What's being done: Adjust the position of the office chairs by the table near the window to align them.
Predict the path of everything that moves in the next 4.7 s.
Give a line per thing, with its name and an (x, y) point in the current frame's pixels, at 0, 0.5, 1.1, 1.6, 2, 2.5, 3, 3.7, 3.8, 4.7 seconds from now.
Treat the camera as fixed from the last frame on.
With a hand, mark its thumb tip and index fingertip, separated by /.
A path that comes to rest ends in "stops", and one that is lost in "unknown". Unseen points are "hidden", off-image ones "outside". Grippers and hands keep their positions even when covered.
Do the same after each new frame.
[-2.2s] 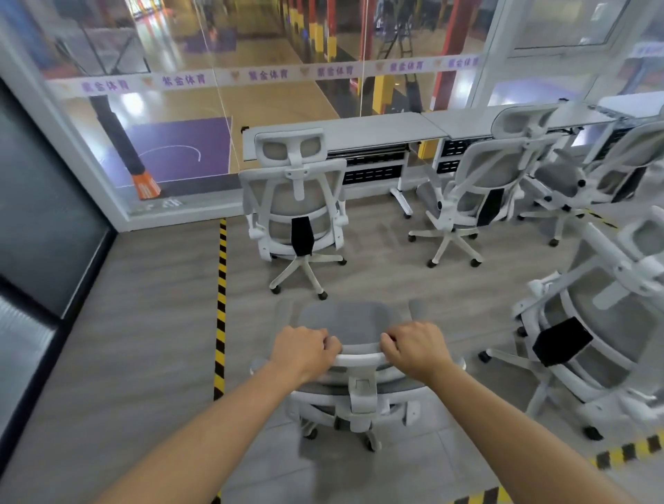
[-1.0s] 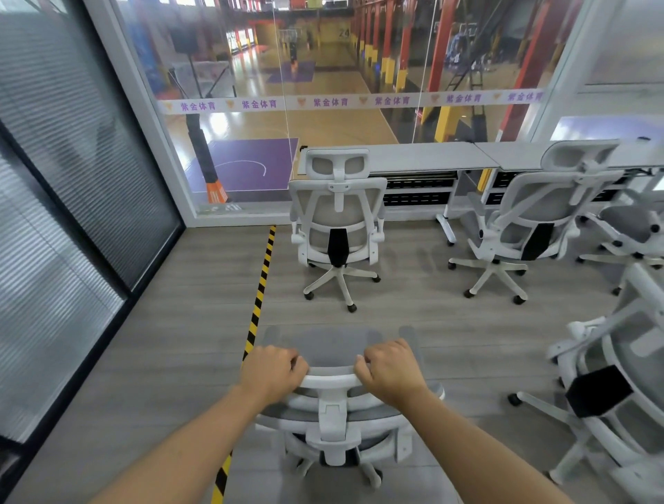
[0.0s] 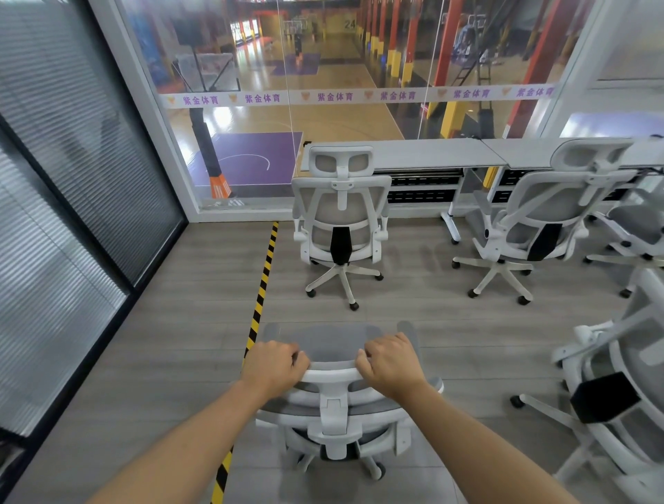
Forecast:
white office chair with grey mesh: (337, 397) (335, 398) (332, 405) (347, 403) outside stops
white office chair with grey mesh: (620, 382) (620, 382) (620, 382) (620, 382) (620, 382) (620, 382) (654, 396) outside outside (656, 347)
left hand: (300, 352)/(284, 368) (300, 352)/(285, 368) (302, 356)/(287, 372) (401, 340)/(391, 351) (600, 348)/(584, 351) outside outside outside outside outside
right hand: (363, 351)/(379, 365) (362, 353)/(378, 370) (361, 354)/(371, 367) (481, 359)/(472, 346) outside outside outside outside outside outside

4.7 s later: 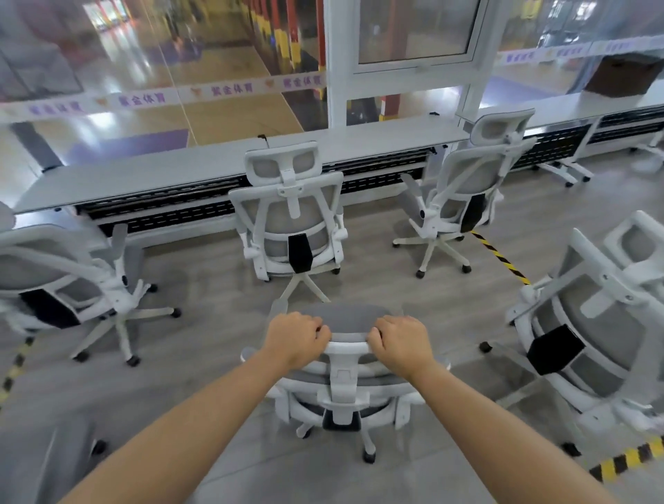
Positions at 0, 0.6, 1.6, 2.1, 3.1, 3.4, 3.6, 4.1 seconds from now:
white office chair with grey mesh: (344, 372) (354, 416) (358, 457) (361, 465) (367, 470) (370, 472) stops
left hand: (322, 325)/(307, 340) (336, 390)/(319, 405) (334, 439)/(316, 458) (337, 448)/(319, 471) (338, 447)/(321, 470) (340, 447)/(323, 467) stops
right hand: (379, 327)/(388, 346) (398, 370)/(416, 387) (403, 415)/(423, 435) (405, 421)/(422, 441) (408, 421)/(430, 442) (408, 420)/(429, 439) (408, 420)/(427, 440) (405, 416)/(424, 436)

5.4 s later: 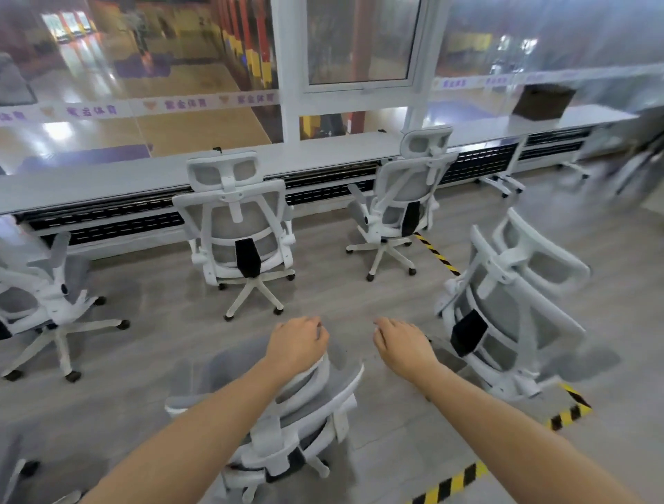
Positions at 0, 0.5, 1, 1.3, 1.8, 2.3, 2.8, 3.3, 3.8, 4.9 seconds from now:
white office chair with grey mesh: (278, 410) (555, 299) stops
white office chair with grey mesh: (503, 317) (503, 317) (512, 325) (503, 317) (512, 307) (514, 292) (521, 294) (521, 304) (528, 307) (531, 310)
left hand: (321, 327)/(316, 336) (498, 281)/(488, 284) (540, 230)/(534, 232) (534, 220)/(522, 229) (541, 211)/(529, 221) (554, 210)/(541, 220) (591, 221)/(578, 233) (607, 235)/(594, 250) (627, 239)/(612, 255) (626, 245)/(608, 260)
right hand: (379, 328)/(375, 319) (576, 301)/(571, 301) (567, 244)/(562, 248) (553, 236)/(558, 249) (570, 223)/(570, 236) (592, 219)/(596, 230) (633, 223)/(618, 235) (633, 227)/(646, 238) (646, 232)/(657, 244) (649, 234)/(663, 243)

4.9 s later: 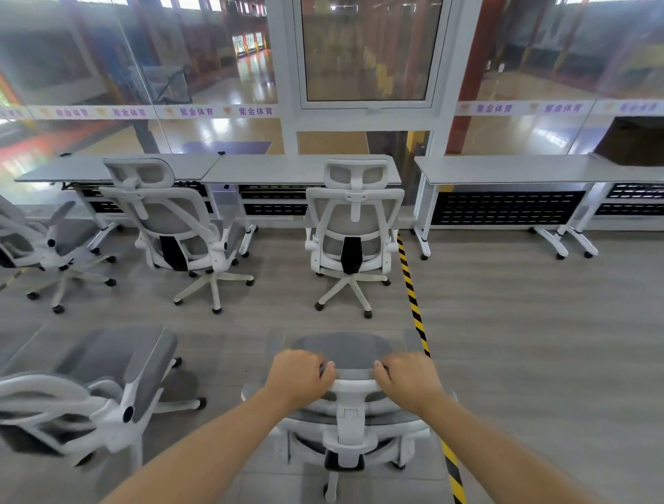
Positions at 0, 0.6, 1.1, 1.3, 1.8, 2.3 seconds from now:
white office chair with grey mesh: (349, 405) (350, 398) (348, 392) stops
right hand: (377, 358)/(397, 381) (378, 355)/(390, 376) (375, 352)/(388, 372) stops

